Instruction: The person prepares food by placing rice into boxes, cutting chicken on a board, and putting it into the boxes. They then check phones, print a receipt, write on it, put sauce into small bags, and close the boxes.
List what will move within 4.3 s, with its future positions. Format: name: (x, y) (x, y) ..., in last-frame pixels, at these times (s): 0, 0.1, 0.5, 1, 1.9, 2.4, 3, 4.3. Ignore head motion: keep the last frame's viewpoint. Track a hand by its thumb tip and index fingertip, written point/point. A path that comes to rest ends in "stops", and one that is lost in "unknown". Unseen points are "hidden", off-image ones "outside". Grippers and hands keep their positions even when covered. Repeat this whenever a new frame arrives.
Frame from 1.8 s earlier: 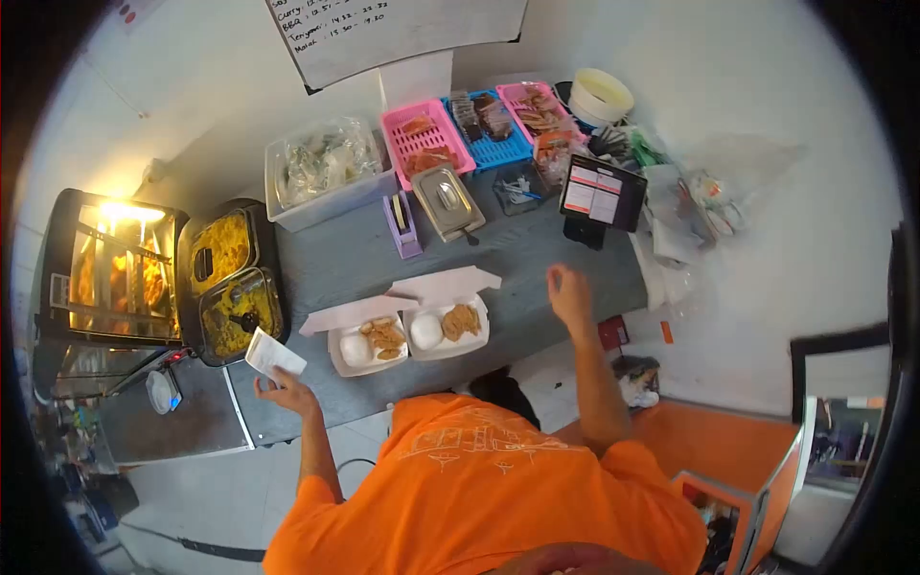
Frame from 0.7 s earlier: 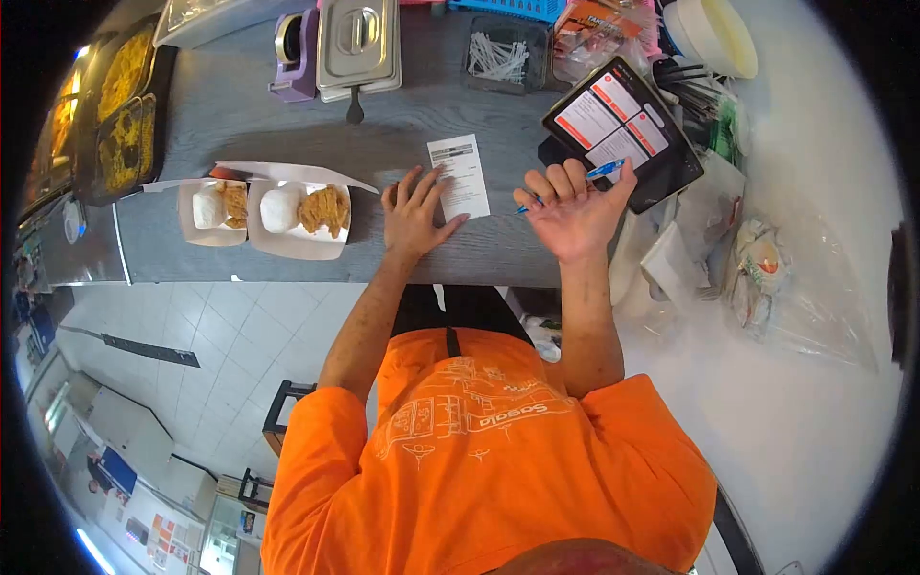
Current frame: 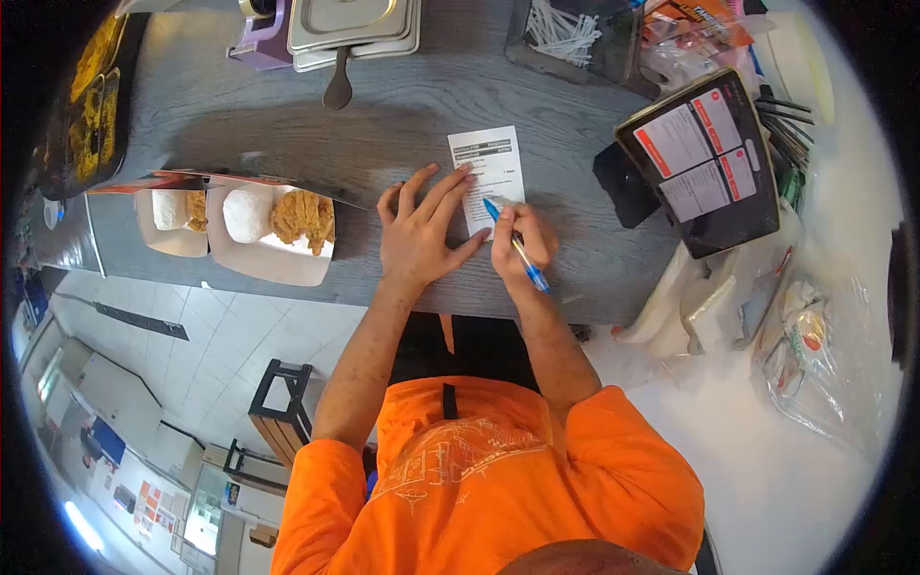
blue pen: (516, 244) (509, 245) (507, 251) (538, 257) (540, 235) (559, 203) (494, 191) (494, 191)
steel pan lid: (352, 17) (352, 17) (352, 17) (352, 17) (352, 17) (352, 17) (352, 17) (149, 81)
left hand: (482, 230)/(466, 184) (481, 229)/(466, 185) (479, 229)/(467, 184) (485, 229)/(468, 184) (484, 229)/(467, 182) (483, 235)/(468, 184) (119, 255)/(113, 248) (43, 199)/(51, 179)
right hand: (503, 206)/(506, 223) (499, 208)/(502, 228) (497, 213)/(504, 236) (531, 217)/(530, 236) (526, 199)/(528, 218) (528, 192)/(536, 207) (320, 25)/(359, 27) (104, 55)/(133, 47)

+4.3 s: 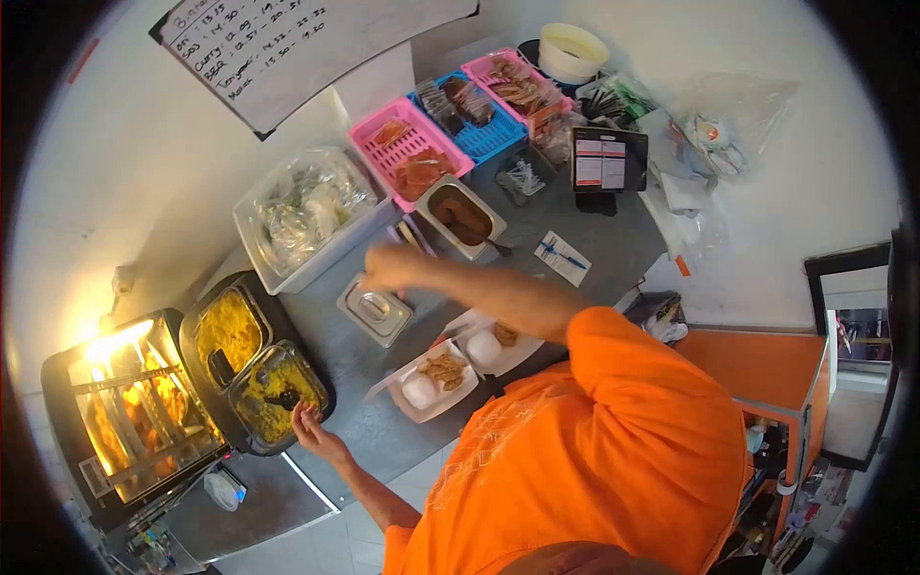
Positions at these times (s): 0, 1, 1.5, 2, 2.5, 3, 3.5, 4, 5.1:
black tablet on a stand: (609, 160) (600, 167) (607, 207) (599, 211) (604, 198) (608, 191) (614, 196) stops
left hand: (303, 412)/(300, 401) (630, 229)/(615, 206) (623, 273)/(603, 260) (621, 266)/(609, 245) (626, 263)/(611, 238) (623, 268)/(612, 236) (628, 268)/(612, 239) (625, 267)/(611, 238) (652, 251)/(639, 228)
right hand: (377, 278)/(391, 274) (622, 148)/(612, 135) (625, 183)/(619, 177) (613, 173)/(611, 174) (624, 137)/(622, 138) (619, 181)/(606, 169) (627, 189)/(616, 175) (602, 166)/(602, 165) (660, 167)/(657, 158)

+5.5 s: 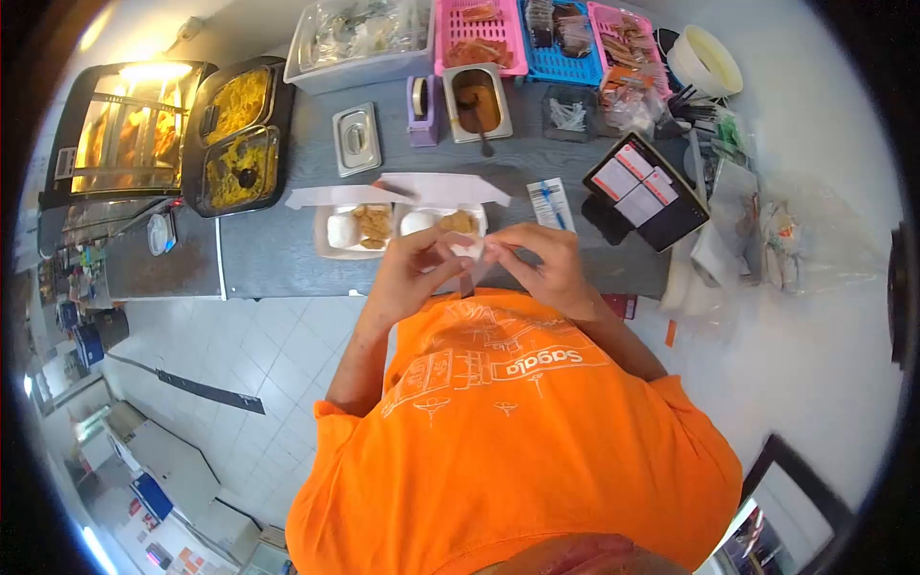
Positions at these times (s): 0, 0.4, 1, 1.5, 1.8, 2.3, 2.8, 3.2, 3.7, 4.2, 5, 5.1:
small clear plastic bag: (471, 260) (303, 267) (307, 270) (303, 253) (296, 230) (289, 249) (341, 216) (366, 211) (383, 116) (418, 99) (472, 97) (474, 97)
black sauce ladle: (480, 129) (480, 129) (480, 129) (480, 129) (480, 129) (480, 129) (480, 129) (480, 124) (490, 92) (512, 113) (519, 70) (511, 74)
left hand: (465, 262)/(464, 246) (307, 283)/(300, 273) (299, 280)/(309, 275) (305, 258)/(297, 251) (299, 242)/(295, 240) (290, 255)/(280, 245) (341, 224)/(331, 206) (384, 229)/(387, 206) (395, 125)/(398, 108) (422, 105)/(425, 97) (474, 109)/(481, 101) (476, 107)/(482, 99)
right hand: (493, 252)/(491, 239) (310, 281)/(315, 278) (296, 291)/(305, 292) (309, 269)/(310, 268) (309, 252)/(313, 244) (300, 258)/(300, 250) (363, 218)/(365, 214) (465, 145)/(490, 146) (491, 62)/(490, 64) (533, 75)/(530, 80) (530, 25)/(530, 28) (511, 37)/(514, 34)

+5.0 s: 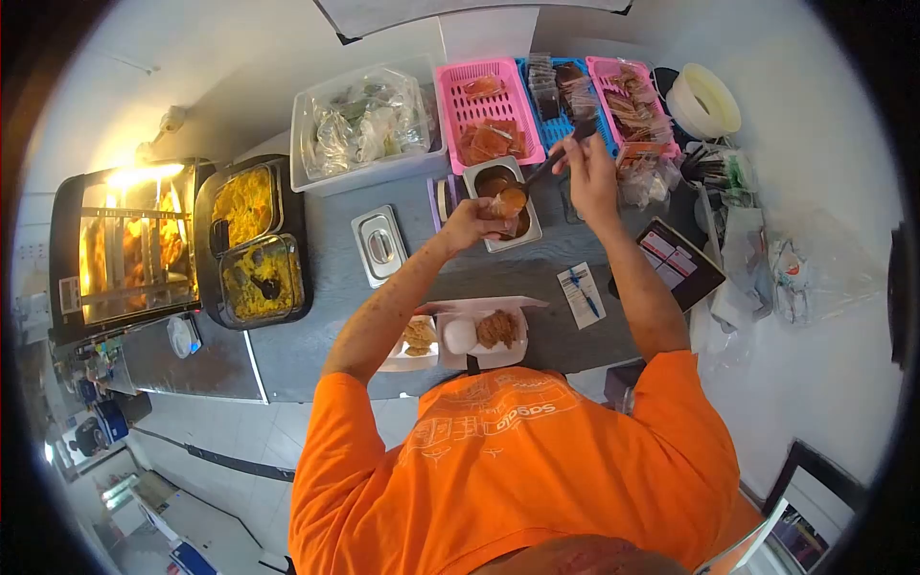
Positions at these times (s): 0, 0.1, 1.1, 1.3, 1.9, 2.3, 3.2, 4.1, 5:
small clear plastic bag: (503, 210) (505, 209) (484, 221) (486, 232) (348, 398) (271, 473) (181, 457) (260, 461) (480, 363)
black sauce ladle: (543, 168) (538, 179) (522, 193) (523, 203) stops
left hand: (508, 225)/(512, 211) (511, 223)/(513, 209) (471, 238)/(477, 215) (464, 257)/(473, 233) (321, 448)/(307, 453) (265, 511)/(257, 509) (170, 474)/(163, 469) (233, 477)/(235, 474) (306, 395)/(318, 387)
right hand: (566, 143)/(564, 143) (554, 166)/(554, 159) (564, 186)/(561, 186) (548, 212)/(554, 202) (334, 422)/(330, 423) (255, 484)/(257, 482) (168, 469)/(166, 468) (237, 488)/(237, 485) (511, 368)/(518, 360)

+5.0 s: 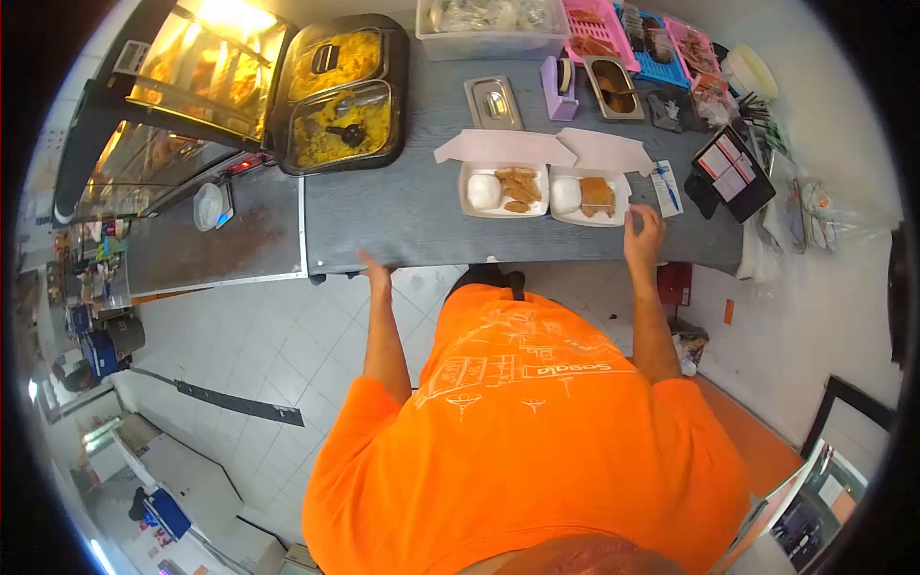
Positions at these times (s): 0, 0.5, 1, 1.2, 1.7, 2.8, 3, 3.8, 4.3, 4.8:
orange takeaway box: (589, 196) (585, 199) (610, 186) (601, 189) (612, 187) (622, 191) (624, 195) (590, 210) (619, 171) (635, 183)
left hand: (365, 259)/(375, 261) (377, 260)/(361, 263) (616, 188)/(600, 161) (604, 186)/(573, 166) (598, 184)/(587, 184) (605, 219)/(631, 195) (612, 223)/(634, 200) (603, 234)/(615, 203) (617, 207)/(631, 171) (643, 223)/(633, 178)
right hand: (629, 213)/(635, 206) (598, 218)/(599, 173) (629, 210)/(634, 185) (641, 193)/(649, 185) (659, 175)/(653, 175) (660, 215)/(656, 206) (656, 214)/(652, 205) (563, 118)/(566, 121) (634, 188)/(633, 199) (651, 200)/(648, 197)

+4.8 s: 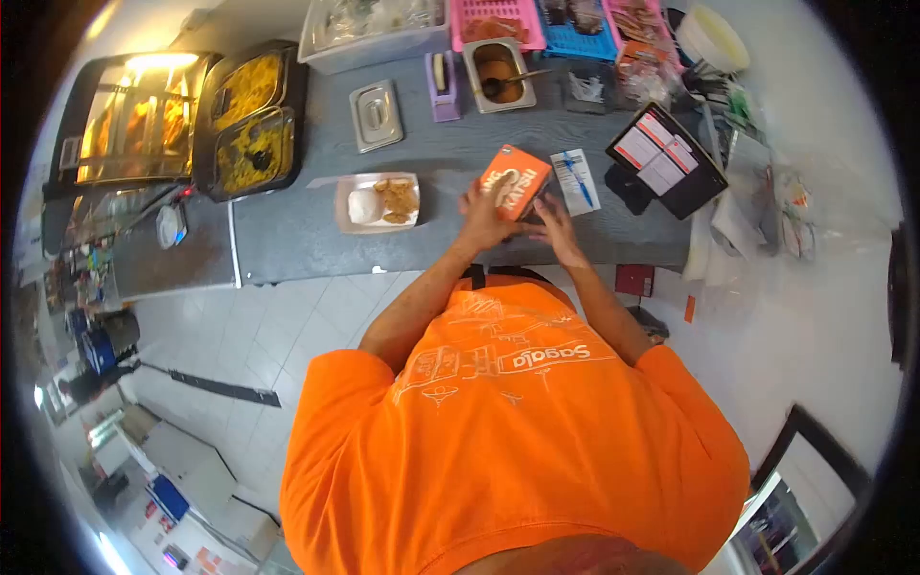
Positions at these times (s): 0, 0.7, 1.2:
orange takeaway box: (512, 185) (487, 183) (487, 183)
left hand: (521, 231)/(509, 180) (356, 213)/(340, 206) (286, 191)/(284, 183)
right hand: (532, 203)/(542, 196) (400, 209)/(411, 192) (477, 139)/(482, 137)

